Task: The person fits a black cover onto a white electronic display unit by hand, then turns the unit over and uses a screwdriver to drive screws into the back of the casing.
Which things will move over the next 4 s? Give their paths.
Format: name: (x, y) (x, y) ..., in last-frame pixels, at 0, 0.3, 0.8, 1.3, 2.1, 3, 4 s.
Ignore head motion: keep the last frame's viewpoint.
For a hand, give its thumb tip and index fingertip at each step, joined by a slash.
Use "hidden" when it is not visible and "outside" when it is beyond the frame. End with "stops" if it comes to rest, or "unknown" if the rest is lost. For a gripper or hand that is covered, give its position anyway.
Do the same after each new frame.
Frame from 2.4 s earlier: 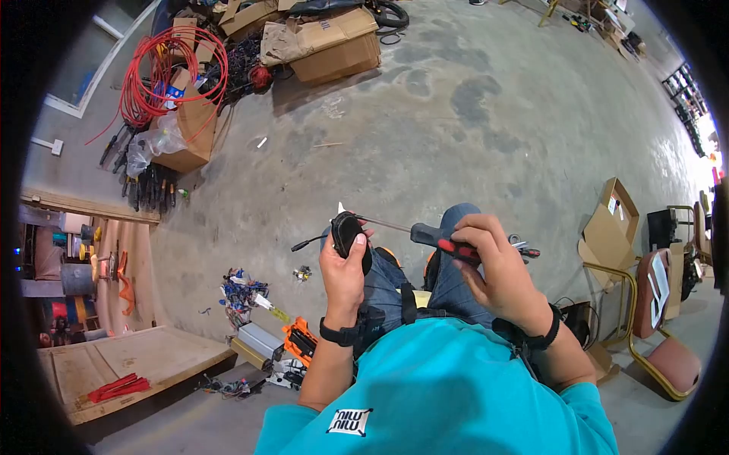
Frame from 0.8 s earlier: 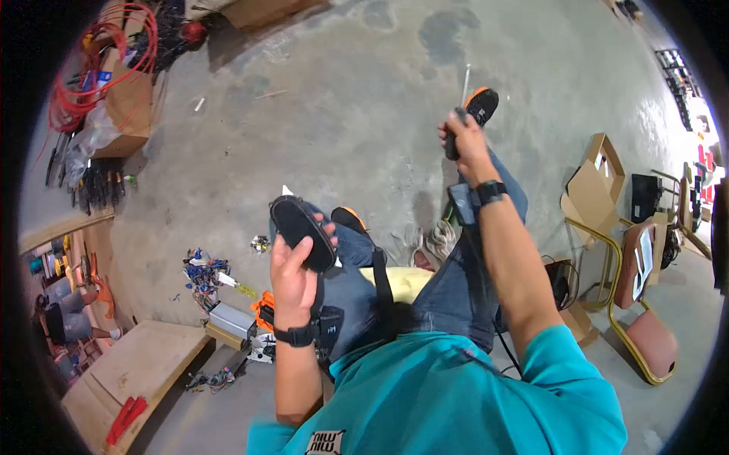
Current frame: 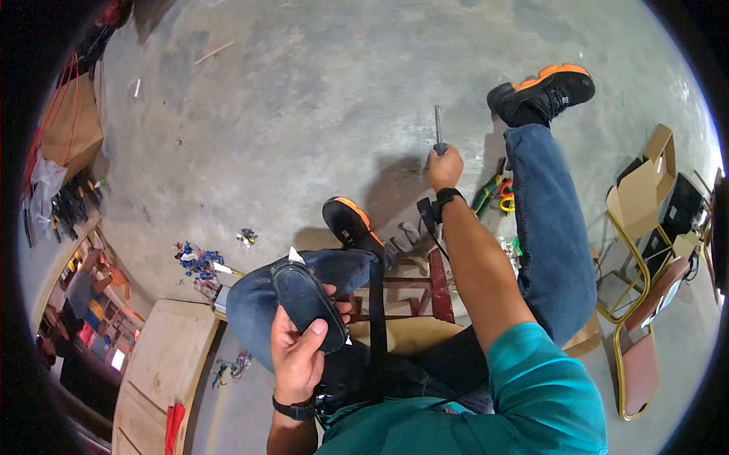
black oval display unit: (309, 303) (293, 301) (246, 416) outside outside outside outside
screwdriver with grey and red handle: (440, 149) (441, 149) (326, 406) outside outside outside outside
left hand: (324, 320)/(316, 289) (309, 314)/(298, 285) (267, 427)/(240, 400) outside outside outside outside
right hand: (433, 151)/(439, 150) (433, 150)/(441, 150) (294, 413)/(304, 397) outside outside outside outside

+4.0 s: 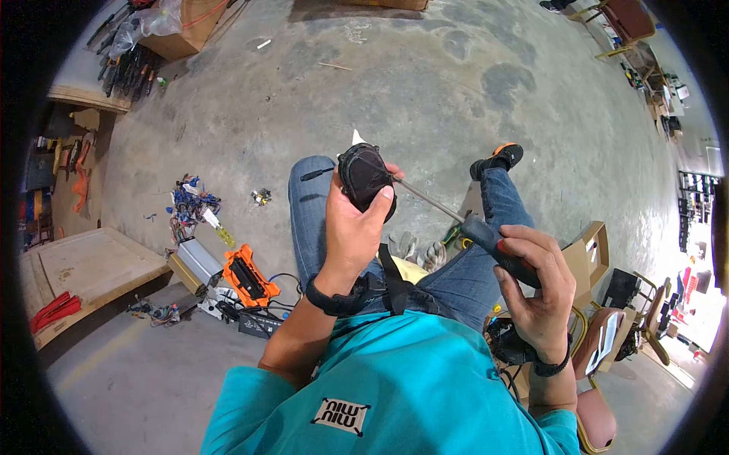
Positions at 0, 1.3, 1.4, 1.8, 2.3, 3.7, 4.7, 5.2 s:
screwdriver with grey and red handle: (481, 234) (484, 231) (483, 232) (481, 226) (478, 222) (474, 217) (470, 222) (469, 229)
right hand: (500, 270)/(509, 244) (497, 282)/(545, 234) (503, 268)/(545, 221) (499, 262)/(544, 209) (494, 264)/(527, 215) (492, 252)/(516, 217) (491, 258)/(511, 223) (486, 261)/(504, 234)

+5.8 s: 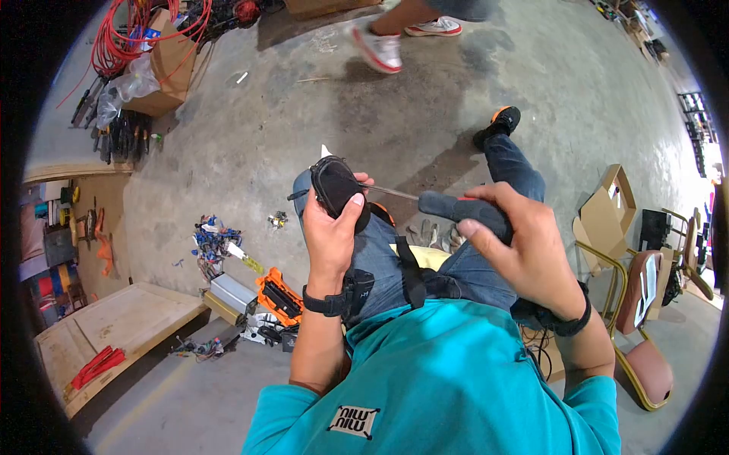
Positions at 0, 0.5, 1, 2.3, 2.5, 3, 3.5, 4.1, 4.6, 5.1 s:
black oval display unit: (338, 190) (340, 166) (374, 158) (354, 117) (348, 123) (341, 162) (361, 169) (355, 174) (349, 175) (325, 166)
screwdriver with grey and red handle: (441, 206) (459, 161) (463, 177) (428, 116) (424, 124) (426, 156) (434, 160) (439, 175) (441, 167) (481, 201)
left hand: (358, 194)/(347, 171) (349, 166)/(346, 154) (365, 152)/(375, 150) (378, 125)/(365, 115) (380, 133)/(360, 118) (384, 177)/(373, 156) (388, 189)/(379, 167) (402, 196)/(399, 183) (390, 190)/(377, 165) (364, 171)/(349, 155)
right hand: (469, 225)/(473, 201) (455, 177)/(445, 167) (450, 175)/(450, 182) (411, 118)/(416, 125) (401, 132)/(404, 136) (395, 169)/(404, 168) (406, 174)/(417, 180) (412, 188)/(428, 190) (417, 187)/(424, 184) (495, 224)/(498, 195)

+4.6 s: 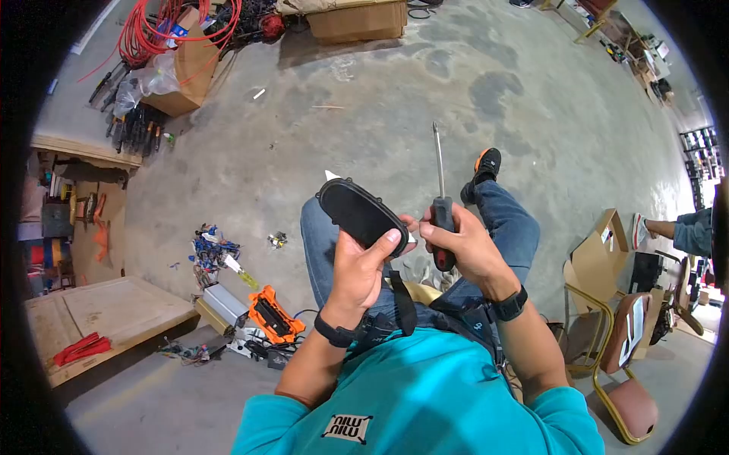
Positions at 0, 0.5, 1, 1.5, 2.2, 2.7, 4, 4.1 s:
black oval display unit: (361, 215) (339, 203) (331, 200) (331, 201) (333, 202) (331, 203) (344, 199) (340, 198)
screwdriver with grey and red handle: (442, 215) (474, 249) (452, 249) (450, 251) (454, 252) (456, 252) (466, 236) (470, 233)
left hand: (396, 233)/(386, 208) (373, 212)/(361, 195) (365, 209)/(359, 197) (365, 210)/(361, 199) (370, 211)/(357, 197) (367, 211)/(355, 196) (377, 207)/(365, 189) (376, 209)/(366, 191)
right hand: (420, 232)/(425, 229) (484, 270)/(490, 245) (468, 276)/(462, 248) (469, 276)/(460, 249) (473, 279)/(466, 250) (475, 278)/(470, 249) (483, 266)/(524, 218) (483, 263)/(521, 213)

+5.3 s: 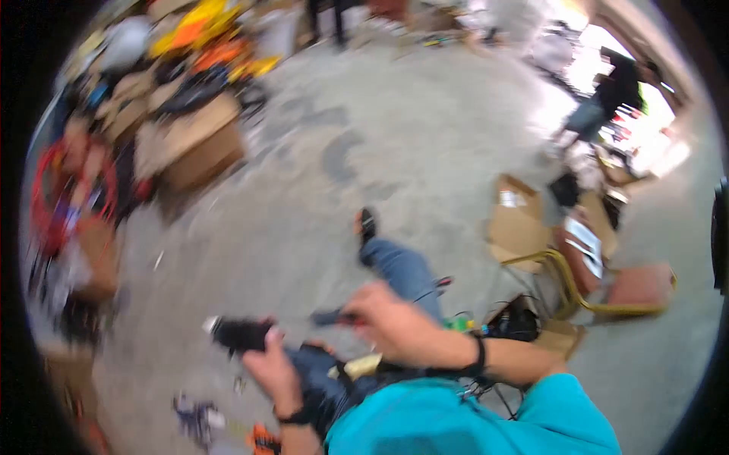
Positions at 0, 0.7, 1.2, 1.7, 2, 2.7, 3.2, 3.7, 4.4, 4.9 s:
black oval display unit: (241, 334) (238, 339) (235, 343) (234, 344) (235, 343) (242, 327) (242, 325) (253, 324) (307, 334) (292, 329)
screwdriver with grey and red handle: (329, 317) (323, 320) (324, 321) (311, 320) (311, 325) (312, 320) (311, 324) (313, 309) (317, 301) (346, 251)
left hand: (273, 331)/(265, 322) (266, 332)/(244, 323) (262, 334)/(239, 325) (262, 335)/(240, 326) (262, 334)/(241, 325) (264, 327)/(249, 318) (264, 326)/(249, 317) (251, 325)/(254, 310) (290, 338)/(273, 316) (282, 314)/(287, 311)
right hand: (353, 337)/(348, 307) (362, 335)/(359, 299) (356, 330)/(353, 298) (347, 333)/(337, 304) (340, 332)/(335, 305) (336, 328)/(321, 312) (327, 328)/(317, 313) (297, 330)/(299, 327) (318, 328)/(316, 313) (334, 251)/(338, 255)

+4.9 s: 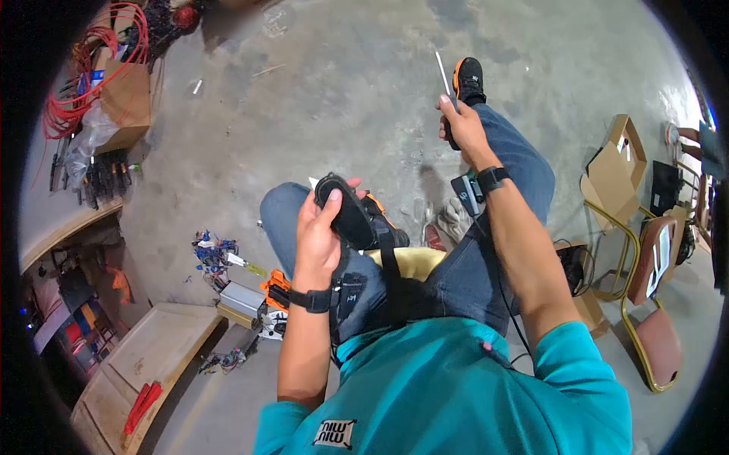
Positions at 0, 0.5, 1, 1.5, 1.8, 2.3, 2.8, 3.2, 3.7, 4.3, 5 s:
black oval display unit: (345, 212) (373, 178) (369, 178) (364, 178) (359, 170) (340, 213) (349, 256) (352, 260) (369, 266) (377, 285) (378, 265)
screwdriver with grey and red handle: (451, 111) (434, 155) (427, 155) (427, 155) (419, 137) (381, 175) (398, 225) (407, 232) (423, 233) stops
left hand: (336, 189)/(344, 181) (375, 167)/(377, 165) (370, 170)/(372, 171) (366, 169)/(367, 169) (360, 161)/(361, 157) (350, 205)/(346, 188) (367, 256)/(358, 244) (367, 262)/(357, 247) (385, 270)/(377, 243) (389, 271)/(390, 240) (393, 265)/(394, 236)
right hand: (435, 106)/(437, 112) (426, 151)/(430, 156) (420, 156)/(425, 157) (421, 155)/(425, 161) (411, 139)/(414, 147) (363, 198)/(371, 196) (381, 245)/(398, 238) (382, 248)/(396, 237) (391, 248)/(403, 238) (394, 244)/(408, 246) (399, 242)/(408, 244)

